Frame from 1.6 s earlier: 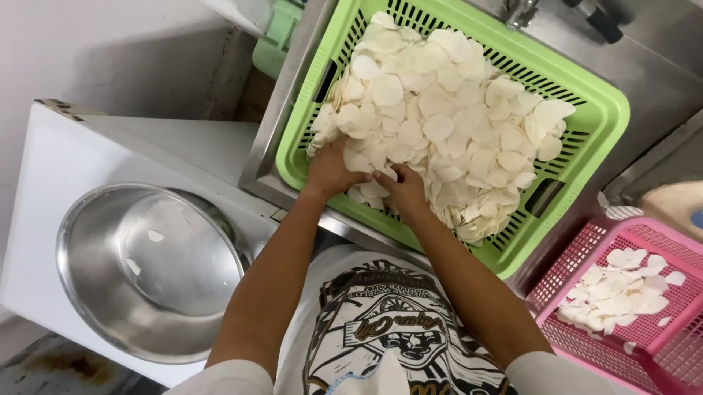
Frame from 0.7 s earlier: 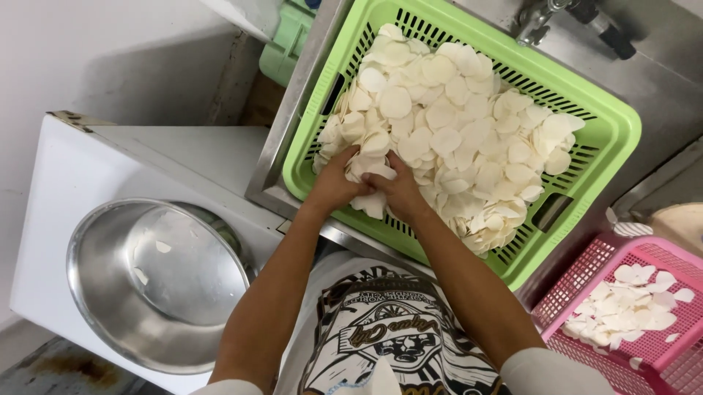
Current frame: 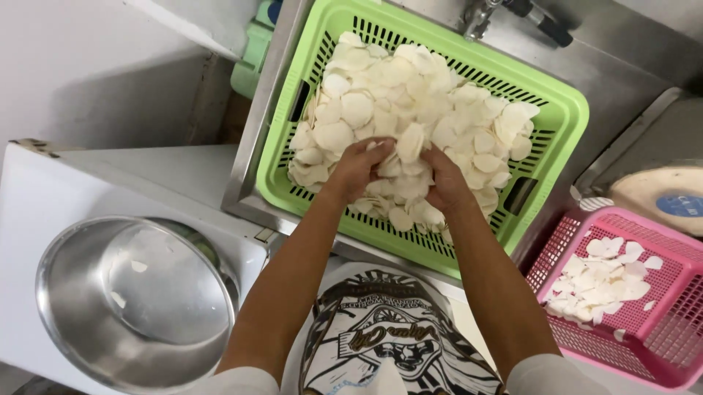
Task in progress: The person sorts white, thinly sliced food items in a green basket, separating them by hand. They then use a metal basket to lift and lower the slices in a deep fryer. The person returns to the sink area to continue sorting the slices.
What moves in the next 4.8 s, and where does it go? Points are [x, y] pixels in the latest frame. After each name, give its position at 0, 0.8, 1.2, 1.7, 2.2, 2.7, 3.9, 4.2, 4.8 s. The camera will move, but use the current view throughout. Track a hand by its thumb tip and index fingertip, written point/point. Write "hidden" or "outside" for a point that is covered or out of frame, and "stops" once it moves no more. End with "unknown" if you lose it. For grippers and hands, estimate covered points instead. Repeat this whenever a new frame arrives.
left hand: [393, 142]/[391, 140] [364, 152]/[352, 142] [349, 148]/[340, 147] [322, 147]/[317, 152] [335, 149]/[338, 138] [346, 137]/[351, 138] [423, 154]/[421, 144] [396, 139]/[402, 123] [355, 154]/[356, 151]
right hand: [420, 149]/[406, 136] [411, 163]/[414, 147] [413, 169]/[417, 154] [383, 123]/[384, 110] [424, 144]/[429, 141] [618, 280]/[625, 273] [608, 278]/[646, 266] [495, 209]/[502, 200] [426, 161]/[432, 162]

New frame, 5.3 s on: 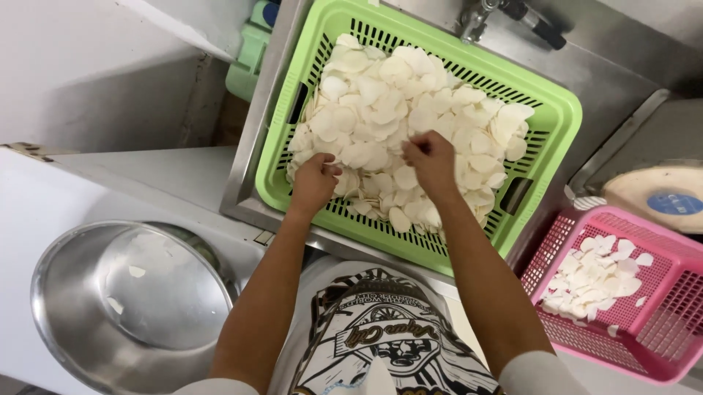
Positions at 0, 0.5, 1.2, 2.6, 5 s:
left hand: [330, 170]/[332, 160] [578, 298]/[613, 276] outside unknown
right hand: [405, 144]/[410, 141] [598, 265]/[581, 249] [436, 391]/[420, 368] outside outside

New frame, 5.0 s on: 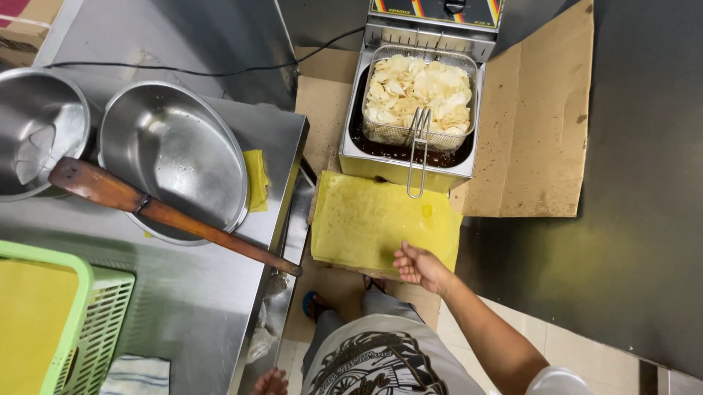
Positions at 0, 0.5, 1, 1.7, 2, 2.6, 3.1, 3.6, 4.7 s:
wire fryer basket of chips: [420, 98] [420, 98] [418, 102] [420, 101] [420, 98] [438, 52] [433, 68] [443, 45] [440, 81]
left hand: [263, 361]/[274, 352] [278, 320]/[280, 313] [260, 261]/[261, 255] [444, 165]/[430, 162] [449, 161]/[430, 156] [462, 172]/[437, 164] [448, 172]/[427, 170] [447, 190]/[423, 175] [443, 205]/[423, 192]
right hand: [404, 240]/[396, 253] [428, 205]/[403, 218] [413, 151]/[406, 152] [419, 141]/[405, 154] [420, 143]/[403, 157] [430, 147]/[416, 161] [429, 143]/[413, 161] [426, 158]/[411, 174] [426, 173]/[413, 188]

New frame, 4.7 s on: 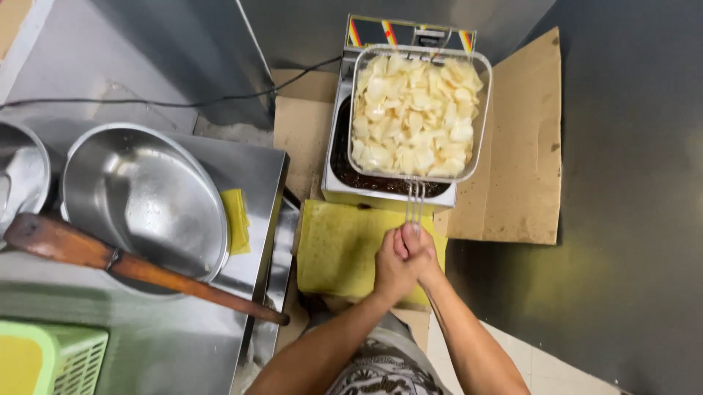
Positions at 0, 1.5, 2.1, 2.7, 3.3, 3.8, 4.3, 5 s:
wire fryer basket of chips: [418, 114] [414, 132] [401, 127] [403, 132] stops
left hand: [428, 247]/[408, 232] [323, 315]/[320, 300] [266, 342]/[267, 330] [239, 361]/[247, 352] [291, 377]/[294, 371] [327, 355]/[325, 338] unknown
right hand: [411, 214]/[399, 229] [419, 213]/[414, 229] [409, 180]/[403, 192] [417, 216]/[383, 228] outside outside outside outside

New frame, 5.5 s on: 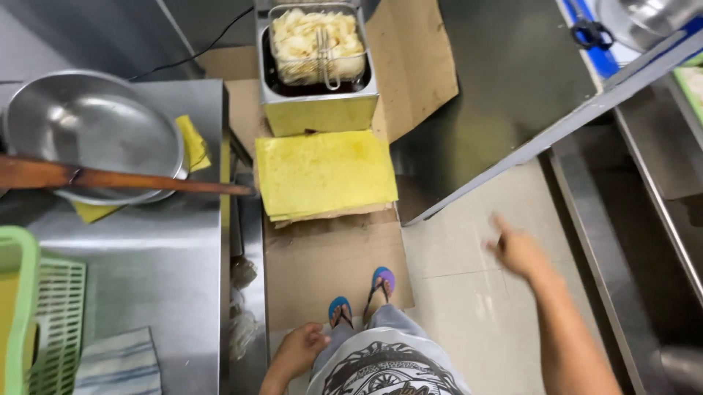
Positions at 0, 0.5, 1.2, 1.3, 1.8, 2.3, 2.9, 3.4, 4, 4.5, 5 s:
left hand: [329, 338]/[323, 328] [396, 319]/[390, 309] [548, 300]/[536, 292] [543, 295]/[531, 288] [596, 231]/[586, 226] [677, 205]/[651, 203] outside outside outside/[698, 105] outside outside
right hand: [489, 242]/[499, 216] [496, 385]/[499, 383] outside [570, 376]/[565, 378] [644, 334]/[640, 337] outside outside outside outside outside outside

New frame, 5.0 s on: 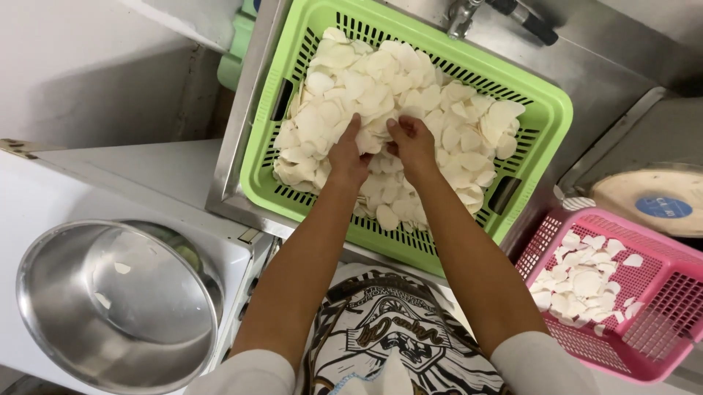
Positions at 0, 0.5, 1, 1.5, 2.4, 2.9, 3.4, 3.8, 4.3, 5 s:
handful of white slices: [376, 132] [400, 163] [409, 192] [405, 191] [399, 176] [393, 175] hidden hidden hidden hidden
left hand: [365, 112]/[360, 125] [404, 156]/[385, 140] [398, 154]/[396, 151] [393, 157]/[392, 158] [387, 167]/[381, 153] [381, 164]/[377, 155] [361, 146]/[353, 140] [355, 149]/[346, 139] [347, 142]/[347, 132] [364, 158]/[359, 144]
right hand: [389, 119]/[401, 118] [435, 142]/[406, 143] [440, 167]/[418, 160] [437, 168]/[416, 163] [435, 166]/[412, 159] [424, 171]/[413, 173] [424, 190]/[429, 192] [449, 178]/[449, 175] [442, 174]/[443, 170] [403, 163]/[409, 163]

